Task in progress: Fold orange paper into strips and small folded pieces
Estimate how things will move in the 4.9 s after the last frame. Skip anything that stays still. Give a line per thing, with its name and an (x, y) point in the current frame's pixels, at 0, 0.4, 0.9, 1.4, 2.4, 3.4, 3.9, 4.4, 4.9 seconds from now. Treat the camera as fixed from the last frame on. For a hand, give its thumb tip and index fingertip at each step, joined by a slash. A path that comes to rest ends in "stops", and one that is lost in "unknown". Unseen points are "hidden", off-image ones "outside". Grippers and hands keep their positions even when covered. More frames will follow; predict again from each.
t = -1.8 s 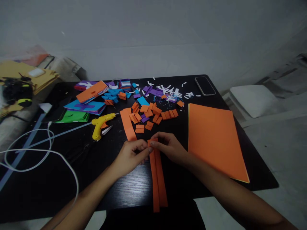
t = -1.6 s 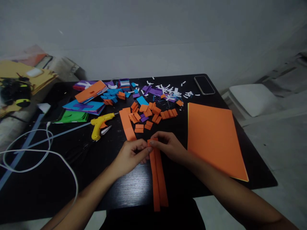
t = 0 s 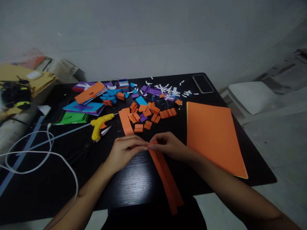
long creased orange paper strip: (165, 175) (164, 175) (164, 176) (165, 181) (164, 165) (148, 139) stops
left hand: (148, 147)/(150, 146) (148, 147)/(149, 146) (147, 146)/(149, 145) (146, 144)/(145, 149) (145, 139)/(143, 144) (127, 141)/(125, 146) (143, 147)/(149, 143) stops
right hand: (147, 147)/(149, 149) (147, 147)/(149, 149) (147, 147)/(149, 149) (146, 147)/(150, 149) (143, 146)/(148, 152) (156, 142)/(152, 142) (156, 144)/(153, 146) stops

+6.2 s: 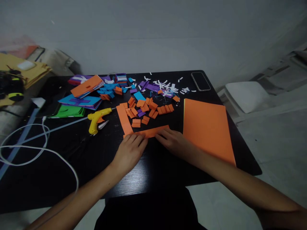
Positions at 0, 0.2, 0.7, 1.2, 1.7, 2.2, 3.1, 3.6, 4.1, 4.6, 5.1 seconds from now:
left hand: (143, 142)/(147, 139) (143, 143)/(148, 136) (144, 142)/(148, 137) (144, 144)/(149, 138) (143, 144)/(150, 138) (143, 144)/(149, 139) (144, 143)/(147, 138) (137, 142)/(143, 139) (135, 139)/(140, 133) (136, 140)/(140, 136) (137, 142)/(143, 137)
right hand: (160, 139)/(157, 138) (159, 140)/(153, 137) (162, 139)/(157, 138) (161, 140)/(155, 137) (170, 136)/(164, 132) (174, 136)/(168, 130) (155, 146)/(148, 136) (155, 144)/(154, 143) (146, 140)/(141, 139) (147, 141)/(144, 140) (150, 142)/(147, 135)

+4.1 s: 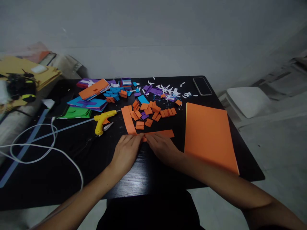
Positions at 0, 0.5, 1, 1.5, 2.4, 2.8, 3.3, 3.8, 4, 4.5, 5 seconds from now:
left hand: (139, 141)/(143, 135) (139, 141)/(144, 138) (141, 144)/(146, 138) (131, 147)/(139, 140) (145, 152)/(146, 141) (150, 157)/(146, 144) (152, 154)/(146, 139) (152, 153)/(146, 137) (149, 152)/(142, 137) (142, 152)/(135, 139) (141, 153)/(134, 139)
right hand: (149, 142)/(144, 141) (150, 143)/(147, 142) (153, 144)/(150, 137) (153, 144)/(149, 137) (154, 144)/(149, 137) (154, 145)/(149, 137) (157, 143)/(154, 138) (172, 138)/(172, 131) (172, 138)/(172, 131) (153, 135)/(155, 137) (149, 137)/(152, 140)

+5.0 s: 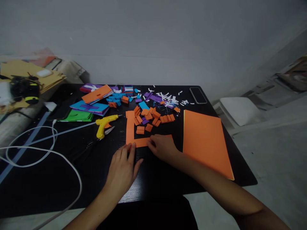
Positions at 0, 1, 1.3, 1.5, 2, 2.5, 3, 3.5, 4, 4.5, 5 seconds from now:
long creased orange paper strip: (149, 142) (152, 141) (153, 142) (154, 142) (153, 142) (152, 143) (148, 144) (152, 144) (140, 159) (141, 158) (140, 156)
left hand: (141, 158)/(135, 144) (140, 157)/(135, 143) (146, 144)/(145, 146) (151, 141)/(149, 143) (142, 141)/(141, 143) (129, 142)/(128, 145) (139, 130)/(135, 137) (125, 121)/(130, 126) (149, 138)/(143, 143) (146, 133)/(148, 140) (145, 131)/(150, 141)
right hand: (149, 142)/(152, 145) (174, 136)/(177, 142) (160, 140)/(163, 144) (156, 143)/(158, 145) (157, 144)/(158, 145) (158, 144)/(158, 145) (147, 149)/(146, 147) (150, 137)/(148, 138) (148, 138)/(148, 137) (150, 135)/(151, 136) (151, 133)/(152, 135)

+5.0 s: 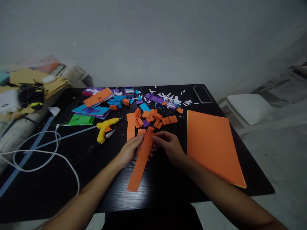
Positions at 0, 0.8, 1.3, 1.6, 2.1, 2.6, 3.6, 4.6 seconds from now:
long creased orange paper strip: (141, 161) (136, 162) (137, 165) (136, 165) (134, 167) (134, 163) (133, 165) (133, 166)
left hand: (145, 135)/(151, 144) (152, 141)/(148, 148) (151, 140)/(149, 145) (150, 141)/(148, 145) (150, 141)/(147, 146) (151, 142)/(149, 146) stops
right hand: (152, 137)/(153, 138) (154, 137)/(152, 140) (151, 140)/(152, 142) (150, 141)/(151, 143) (150, 147)/(149, 140) (150, 147)/(150, 142) stops

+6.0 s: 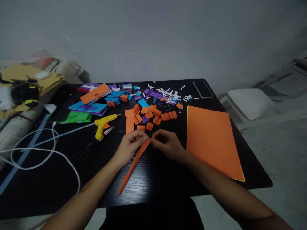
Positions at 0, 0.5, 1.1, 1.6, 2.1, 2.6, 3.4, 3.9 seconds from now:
long creased orange paper strip: (134, 165) (136, 162) (135, 162) (140, 155) (145, 147) (146, 144) (147, 132) (154, 139)
left hand: (149, 137)/(148, 141) (150, 136)/(149, 141) (152, 140)/(149, 142) (153, 140)/(148, 144) (154, 140)/(150, 142) (152, 140)/(150, 142) (141, 131)/(140, 129) (150, 139)/(147, 135)
right hand: (151, 141)/(152, 142) (152, 138)/(153, 140) (151, 137)/(152, 138) (154, 130)/(156, 134) (152, 134)/(154, 133) (152, 134)/(154, 133) (161, 129)/(161, 127) (150, 140)/(148, 139)

